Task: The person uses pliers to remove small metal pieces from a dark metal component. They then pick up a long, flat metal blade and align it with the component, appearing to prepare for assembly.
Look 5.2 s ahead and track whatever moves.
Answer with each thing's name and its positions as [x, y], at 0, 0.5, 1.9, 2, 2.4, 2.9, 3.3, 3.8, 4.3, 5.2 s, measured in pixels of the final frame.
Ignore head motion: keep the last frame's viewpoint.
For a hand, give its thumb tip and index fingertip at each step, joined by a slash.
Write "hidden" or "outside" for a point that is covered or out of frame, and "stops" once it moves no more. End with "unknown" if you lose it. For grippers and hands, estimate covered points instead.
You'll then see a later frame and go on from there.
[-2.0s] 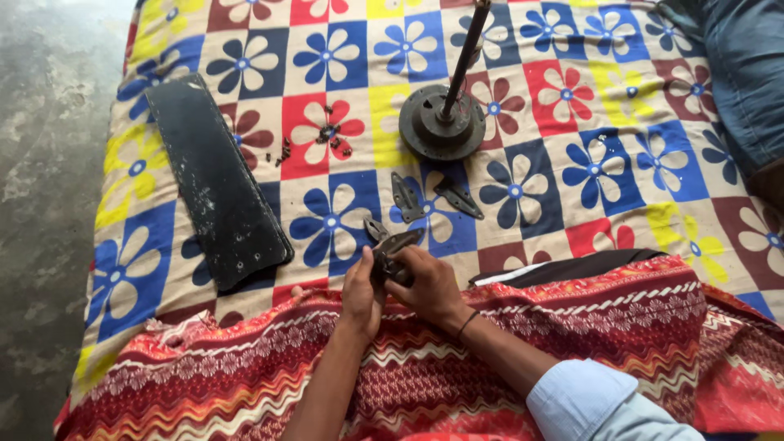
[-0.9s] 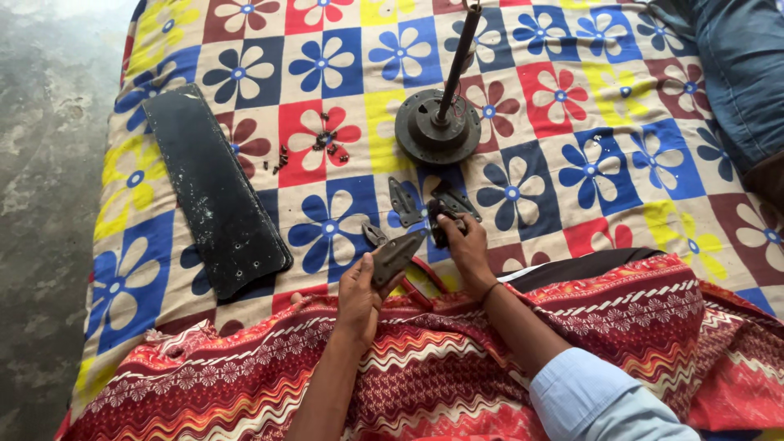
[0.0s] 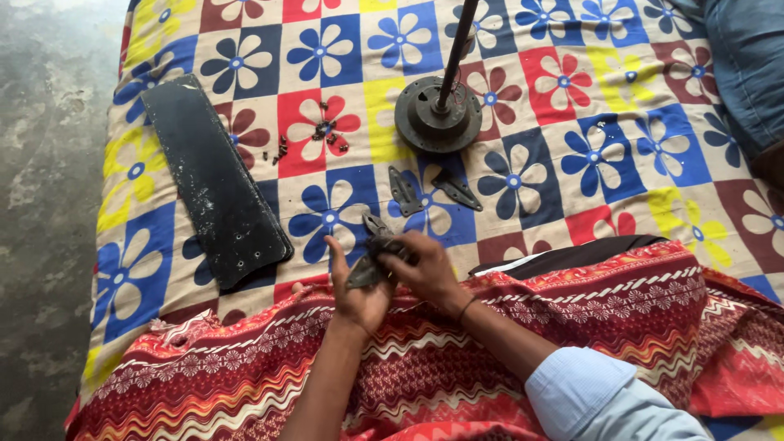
small dark rag: [388, 249] [389, 254] [394, 248] [374, 271] [377, 261] [376, 259] [400, 240] [378, 256] [379, 252] [368, 283]
left hand: [319, 233]/[385, 235] [323, 239]/[385, 230] [316, 242]/[389, 234] [316, 243]/[385, 235] [313, 244]/[384, 233] [308, 247]/[381, 233] [311, 239]/[384, 228] [309, 244]/[379, 228] [310, 243]/[372, 227] [306, 241]/[362, 224]
right hand: [381, 258]/[381, 239] [382, 269]/[383, 247] [388, 254]/[384, 233] [372, 283]/[361, 260] [375, 275]/[364, 253] [375, 279]/[366, 258] [391, 247]/[385, 229] [380, 268]/[372, 248] [377, 270]/[370, 247] [373, 278]/[360, 260]

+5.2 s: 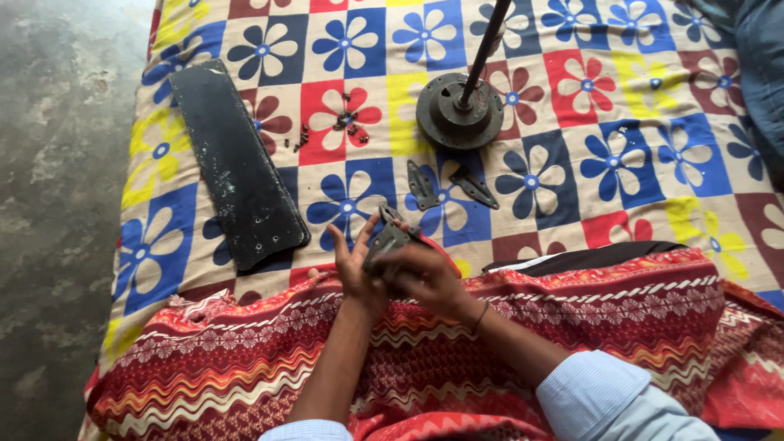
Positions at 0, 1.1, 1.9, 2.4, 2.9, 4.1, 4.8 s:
dark metal blade bracket: [385, 246] [391, 236] [411, 242] [398, 240] [398, 239] [399, 243] [371, 228]
dark metal blade bracket: [474, 187] [474, 187] [474, 187] [473, 184] [495, 174] [562, 184] [562, 184]
small dark rag: [383, 272] [412, 219] [439, 211] hidden hidden [416, 241] [400, 220]
red-handled pliers: [401, 228] [401, 228] [401, 228] [401, 228] [401, 228] [401, 228] [368, 203]
left hand: [324, 228]/[378, 214] [397, 243]/[396, 224] [408, 267]/[396, 233] [398, 268]/[384, 232] [399, 260]/[390, 231] [388, 232]/[405, 232] [352, 230]/[361, 219]
right hand: [388, 267]/[376, 249] [424, 224]/[421, 210] [445, 211]/[448, 196] [482, 199]/[492, 192] [499, 188]/[507, 193] [410, 248]/[417, 238] [381, 237]/[398, 219]

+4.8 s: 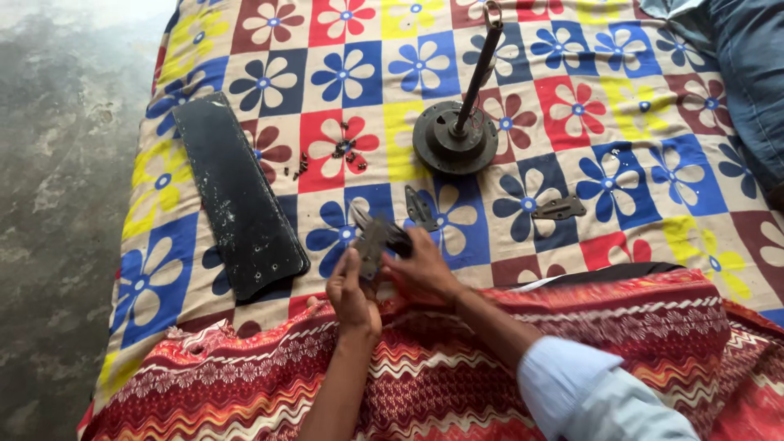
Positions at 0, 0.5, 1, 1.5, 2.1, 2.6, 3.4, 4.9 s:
dark metal blade bracket: [370, 249] [406, 264] [399, 257] [404, 260] [395, 270] [392, 274] [401, 265] [396, 269]
small dark rag: [398, 240] [422, 240] [391, 269] [389, 274] [398, 275] [391, 264] [401, 278] [420, 287]
red-handled pliers: [366, 224] [341, 231] stops
left hand: [351, 251]/[360, 239] [408, 273]/[412, 255] [390, 278]/[398, 264] [373, 262]/[392, 263] [379, 264]/[396, 262] [384, 266]/[402, 266] [386, 267]/[406, 271] [394, 271]/[385, 251]
right hand: [379, 257]/[397, 239] [419, 249]/[418, 247] [401, 278]/[393, 264] [395, 283]/[385, 278] [406, 266]/[399, 261] [400, 270]/[398, 261] [406, 276]/[400, 273] [415, 271]/[408, 265]

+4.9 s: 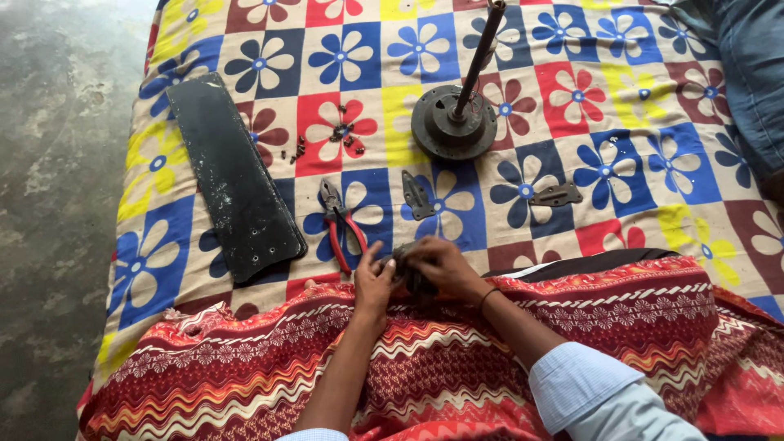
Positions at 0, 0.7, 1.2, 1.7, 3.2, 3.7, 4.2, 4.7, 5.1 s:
small dark rag: [418, 277] [444, 231] [435, 239] [421, 261] [412, 242] [402, 251] [397, 252] [407, 249] [422, 244]
left hand: [392, 260]/[383, 241] [404, 253]/[403, 245] [395, 262]/[400, 277] [387, 260]/[398, 262] [395, 261]/[400, 250] [394, 258]/[403, 249] [398, 265]/[406, 258] [395, 262]/[405, 250] [396, 262]/[402, 249]
right hand: [413, 261]/[406, 255] [456, 214]/[454, 208] [444, 224]/[445, 216] [426, 247]/[420, 243] [417, 255]/[413, 234] [410, 263]/[405, 249] [400, 270]/[399, 256] [406, 262]/[398, 253] [426, 251]/[423, 245]

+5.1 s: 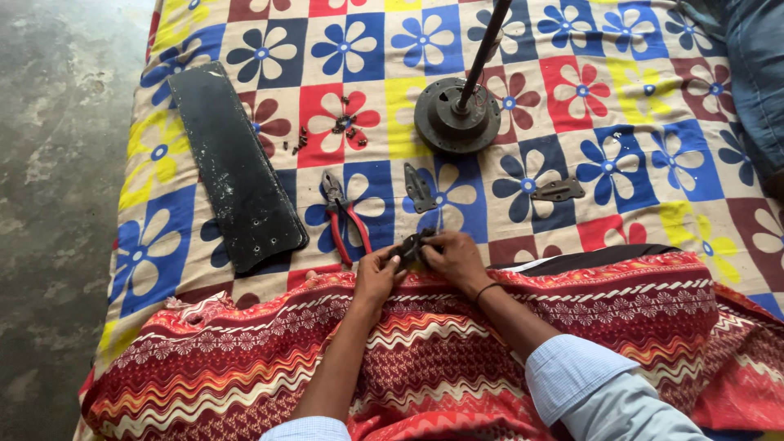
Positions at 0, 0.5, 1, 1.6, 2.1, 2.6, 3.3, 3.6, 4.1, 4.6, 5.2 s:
dark metal blade bracket: [404, 251] [406, 249] [395, 255] [397, 257] [412, 257] [473, 201] [573, 200] stops
dark metal blade bracket: [418, 189] [418, 189] [418, 189] [418, 189] [418, 189] [418, 189] [417, 194] [416, 196] [408, 254] [408, 251] [408, 248]
small dark rag: [424, 240] [426, 236] [405, 239] [409, 247] [405, 289] [452, 258] [441, 243] [439, 239] [410, 237] [397, 249] [392, 252]
left hand: [398, 258]/[404, 245] [399, 258]/[406, 243] [404, 264]/[404, 243] [395, 262]/[377, 221] [401, 266]/[383, 237] [449, 213]/[442, 189] [433, 190]/[407, 178] [419, 214]/[391, 196] [385, 236]/[409, 240] [376, 236]/[403, 245] [375, 237]/[412, 245]
right hand: [427, 247]/[425, 241] [429, 238]/[428, 235] [411, 251]/[406, 241] [416, 254]/[414, 246] [411, 291]/[410, 285] [456, 254]/[464, 249] [442, 242]/[449, 242] [443, 234]/[449, 232] [409, 253]/[407, 247] [399, 273]/[391, 260] [400, 274]/[396, 259]

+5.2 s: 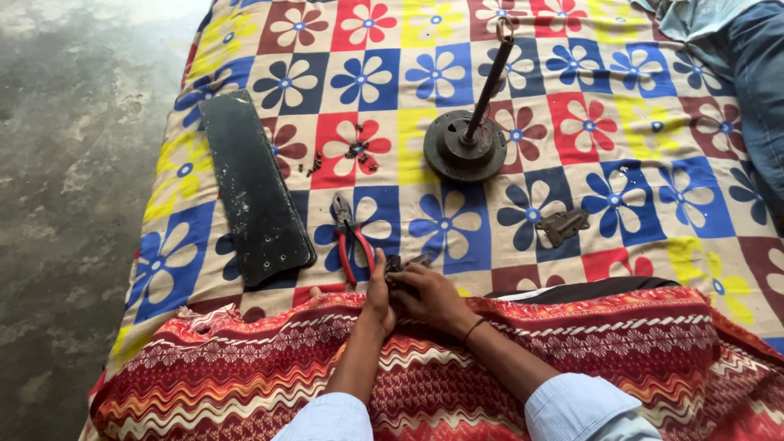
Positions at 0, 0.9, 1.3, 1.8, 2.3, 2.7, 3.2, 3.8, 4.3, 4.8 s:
dark metal blade bracket: [408, 265] [419, 271] [416, 250] [415, 268] [414, 267] [422, 268] [405, 261] [400, 257] [413, 259] [411, 254]
small dark rag: [393, 268] [445, 248] [430, 250] [437, 251] [431, 249] [439, 249] [427, 237] [416, 267] [422, 267] [403, 274]
left hand: [378, 252]/[414, 262] [399, 262]/[414, 261] [387, 252]/[419, 251] [389, 256]/[418, 257] [391, 256]/[420, 256] [388, 255]/[425, 256] [362, 249]/[410, 250] [404, 257]/[401, 243] [410, 269]/[418, 262] [386, 254]/[407, 252]
right hand: [400, 290]/[397, 276] [442, 244]/[442, 243] [417, 264]/[419, 244] [430, 254]/[431, 244] [430, 260]/[424, 250] [434, 261]/[431, 253] [425, 257]/[423, 242] [426, 271]/[424, 270] [429, 272]/[422, 248] [416, 298]/[400, 268]

